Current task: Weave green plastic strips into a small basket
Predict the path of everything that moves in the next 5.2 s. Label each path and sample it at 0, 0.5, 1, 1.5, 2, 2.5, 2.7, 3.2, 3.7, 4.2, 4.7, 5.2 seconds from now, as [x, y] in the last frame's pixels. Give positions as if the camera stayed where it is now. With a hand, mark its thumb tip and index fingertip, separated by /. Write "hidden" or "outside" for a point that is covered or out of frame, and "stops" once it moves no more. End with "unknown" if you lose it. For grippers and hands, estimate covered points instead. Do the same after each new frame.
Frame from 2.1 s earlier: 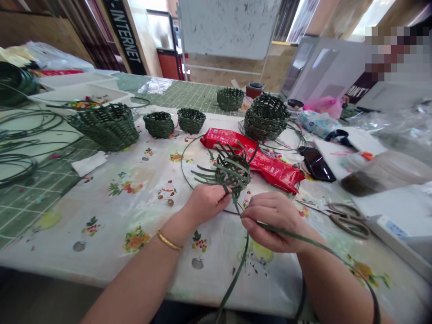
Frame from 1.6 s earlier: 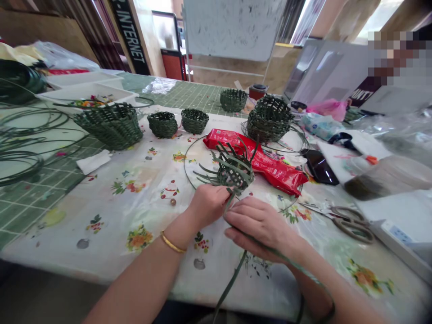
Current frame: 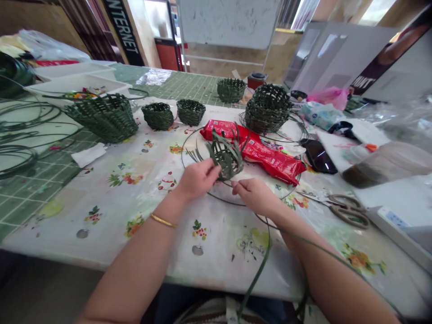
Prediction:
small unfinished green woven basket: [226, 159] [234, 164] [225, 164] [228, 165] [222, 171] [224, 169] [226, 164] [226, 165] [217, 165] [227, 168] [222, 167] [223, 167]
long green plastic strip: [268, 227] [267, 228] [263, 223] [260, 225] [254, 230] [255, 231] [258, 229] [261, 230] [260, 231] [261, 237] [263, 234] [265, 235]
left hand: [220, 170]/[215, 177] [225, 174]/[224, 174] [215, 171]/[218, 166] [225, 185]/[233, 170] [221, 167]/[215, 174] [227, 183]/[225, 182] [223, 183]/[227, 167] [219, 175]/[218, 165] [237, 194]/[230, 177] [231, 176]/[225, 177] [230, 182]/[225, 187] [233, 191]/[234, 188]
right hand: [233, 183]/[235, 197] [238, 192]/[232, 196] [229, 177]/[237, 190] [228, 179]/[240, 192] [220, 186]/[235, 200] [223, 185]/[239, 198] [230, 180]/[246, 193] [235, 174]/[249, 189] [229, 180]/[243, 195] [226, 184]/[243, 199] [226, 186]/[225, 197] [227, 185]/[239, 195]

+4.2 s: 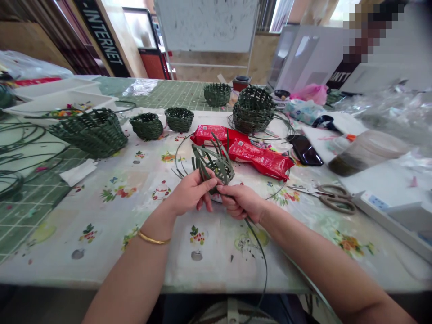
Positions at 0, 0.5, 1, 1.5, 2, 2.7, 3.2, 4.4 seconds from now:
long green plastic strip: [255, 235] [258, 231] [260, 232] [257, 222] [259, 212] [257, 215] [255, 208] [248, 217]
left hand: [221, 179]/[216, 180] [221, 184]/[218, 190] [226, 193]/[226, 190] [221, 189]/[227, 188] [216, 181]/[216, 182] [222, 186]/[222, 185] [219, 184]/[218, 183] [217, 178]/[213, 177]
right hand: [218, 186]/[235, 200] [219, 189]/[218, 200] [219, 187]/[232, 196] [226, 187]/[227, 202] [222, 188]/[227, 189] [235, 176]/[235, 187] [255, 158]/[254, 170] [221, 185]/[223, 192]

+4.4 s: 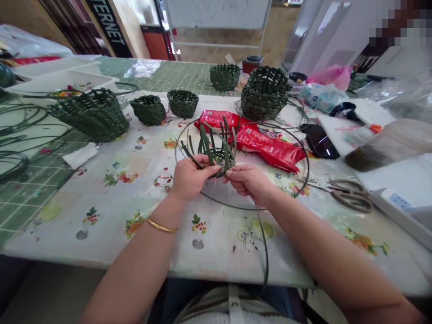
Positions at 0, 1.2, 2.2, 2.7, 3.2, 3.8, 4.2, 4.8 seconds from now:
small unfinished green woven basket: [216, 159] [217, 159] [206, 148] [214, 158] [206, 148] [205, 155] [212, 159] [214, 162]
long green plastic strip: [253, 209] [245, 209] [286, 210] [240, 153] [254, 162] [253, 190] [279, 188] [281, 185]
left hand: [222, 167]/[217, 165] [222, 164]/[214, 171] [214, 155]/[209, 162] [223, 168]/[218, 173] [218, 164]/[212, 168] [213, 160]/[203, 167] stops
right hand: [226, 174]/[227, 182] [220, 177]/[224, 188] [226, 171]/[224, 167] [228, 177]/[221, 176] [251, 155]/[259, 154] [241, 165]/[254, 181] [224, 180]/[225, 177] [221, 176]/[234, 188]

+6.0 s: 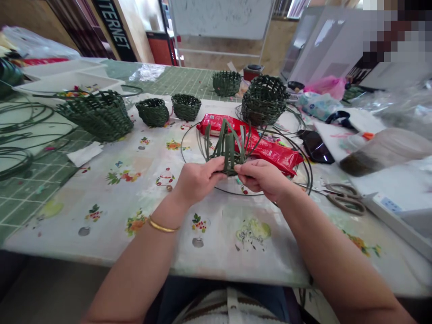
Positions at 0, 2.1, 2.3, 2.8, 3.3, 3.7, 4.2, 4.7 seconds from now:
small unfinished green woven basket: [228, 159] [222, 161] [220, 161] [221, 159] [223, 163] [228, 166] [220, 163] [222, 160]
long green plastic strip: [253, 194] [285, 187] [286, 186] [290, 186] [261, 154] [261, 142] [249, 194] [248, 154]
left hand: [224, 173]/[227, 159] [223, 175]/[224, 175] [225, 175]/[223, 177] [220, 171]/[220, 171] [227, 178]/[230, 174] [230, 178]/[230, 178] [220, 168]/[220, 166] [223, 171]/[221, 172]
right hand: [234, 168]/[246, 182] [233, 176]/[232, 180] [233, 173]/[234, 177] [234, 165]/[233, 171] [234, 172]/[232, 169] [234, 166]/[242, 170] [241, 175]/[235, 156] [239, 170]/[243, 163]

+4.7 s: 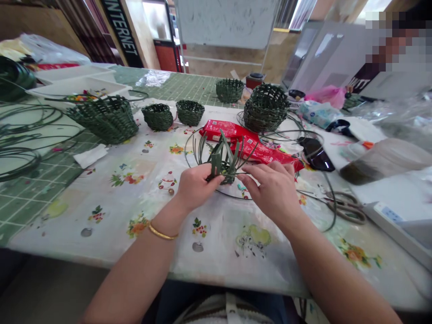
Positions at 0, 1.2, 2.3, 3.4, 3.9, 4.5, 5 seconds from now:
small unfinished green woven basket: [223, 166] [227, 171] [228, 168] [237, 166] [234, 166] stops
long green plastic strip: [250, 161] [248, 199] [287, 198] [298, 196] [299, 196] [289, 191] [311, 188]
left hand: [224, 177]/[222, 177] [214, 175]/[215, 162] [208, 180]/[209, 178] [226, 182]/[231, 172] [229, 186]/[228, 189] [225, 182]/[224, 183] [225, 182]/[224, 182]
right hand: [240, 176]/[244, 169] [235, 171]/[242, 186] [228, 183]/[237, 195] [233, 184]/[238, 197] [232, 185]/[239, 195] [235, 186]/[235, 196] [252, 183]/[251, 187]

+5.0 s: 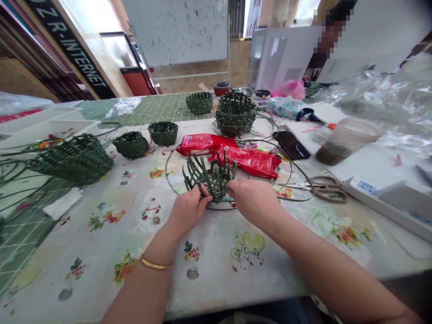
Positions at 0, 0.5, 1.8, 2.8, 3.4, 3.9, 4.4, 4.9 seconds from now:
small unfinished green woven basket: [213, 181] [209, 182] [224, 193] [230, 196] [226, 196] [225, 198] [228, 201] [227, 193]
long green plastic strip: [287, 183] [284, 181] [262, 216] [264, 219] [262, 222] [256, 228] [261, 229] [243, 218]
left hand: [208, 196]/[207, 197] [205, 196]/[202, 199] [211, 202]/[210, 203] [213, 202]/[216, 196] [213, 204]/[214, 203] [214, 203]/[215, 203] [215, 206]/[219, 206] [215, 200]/[214, 198]
right hand: [233, 191]/[234, 195] [232, 179]/[226, 182] [244, 189]/[249, 198] [235, 182]/[237, 189] [239, 199]/[230, 185] [225, 193]/[237, 196] [228, 194]/[236, 209] [240, 199]/[241, 207]

